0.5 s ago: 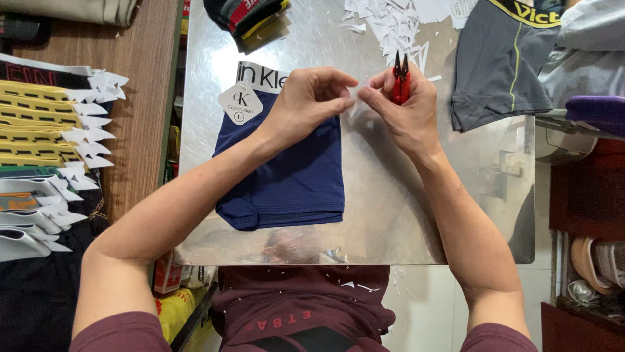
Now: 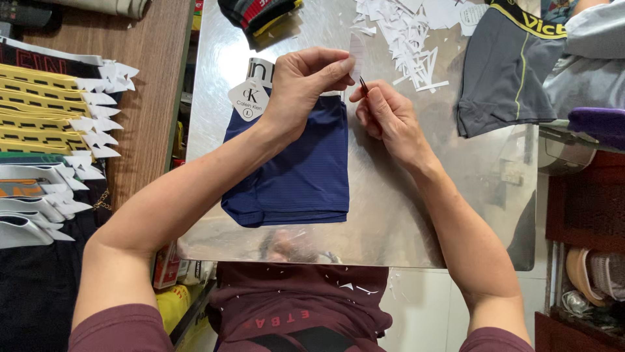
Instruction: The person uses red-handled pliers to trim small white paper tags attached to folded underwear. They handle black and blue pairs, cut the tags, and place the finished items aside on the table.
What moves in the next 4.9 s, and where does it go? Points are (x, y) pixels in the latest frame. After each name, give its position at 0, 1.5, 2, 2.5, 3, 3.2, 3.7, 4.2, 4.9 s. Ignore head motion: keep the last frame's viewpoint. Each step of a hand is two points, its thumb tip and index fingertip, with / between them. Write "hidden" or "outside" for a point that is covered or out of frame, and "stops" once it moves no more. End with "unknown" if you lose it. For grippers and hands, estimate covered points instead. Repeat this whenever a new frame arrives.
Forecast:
red-handled snips: (366, 92) (370, 101) (369, 100) (364, 96) (355, 99) (360, 95) (363, 92) (364, 93) (376, 107)
small white paper tag: (355, 59) (360, 73) (359, 72) (350, 78) (345, 83) (351, 74) (353, 73) (353, 73) (353, 80)
left hand: (345, 64)/(351, 60) (353, 73)/(355, 76) (352, 76)/(355, 78) (343, 76)/(348, 77) (339, 79)/(343, 78) (343, 72)/(347, 72) (344, 71)/(350, 71) (344, 71)/(350, 72) (346, 74)/(348, 77)
right hand: (376, 89)/(354, 101) (378, 96)/(363, 116) (377, 96)/(365, 118) (375, 99)/(356, 109) (368, 102)/(347, 112) (372, 95)/(353, 108) (375, 91)/(354, 107) (375, 90)/(356, 108) (378, 93)/(364, 117)

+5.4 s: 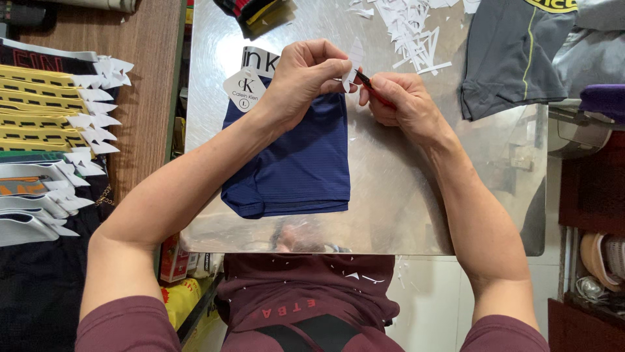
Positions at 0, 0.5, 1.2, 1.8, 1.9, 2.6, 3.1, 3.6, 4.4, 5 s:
red-handled snips: (375, 91) (374, 91) (382, 82) (366, 72) (366, 71) (373, 88) (370, 86) (388, 126) (461, 55) (451, 60)
small white paper tag: (352, 66) (350, 69) (348, 57) (353, 63) (353, 63) (344, 72) (344, 72) (339, 57) (353, 65) (351, 94)
left hand: (347, 62)/(349, 66) (347, 62)/(349, 66) (341, 50)/(344, 56) (345, 57)/(351, 58) (345, 57)/(352, 58) (342, 63)/(343, 67) (344, 62)/(345, 68) (334, 47)/(336, 53) (347, 68)/(349, 69) (347, 97)/(344, 95)
right hand: (378, 77)/(364, 102) (376, 78)/(364, 102) (387, 68)/(366, 90) (380, 69)/(361, 87) (378, 69)/(361, 87) (376, 74)/(362, 99) (378, 76)/(367, 101) (384, 105)/(379, 130) (392, 57)/(400, 41) (352, 94)/(353, 89)

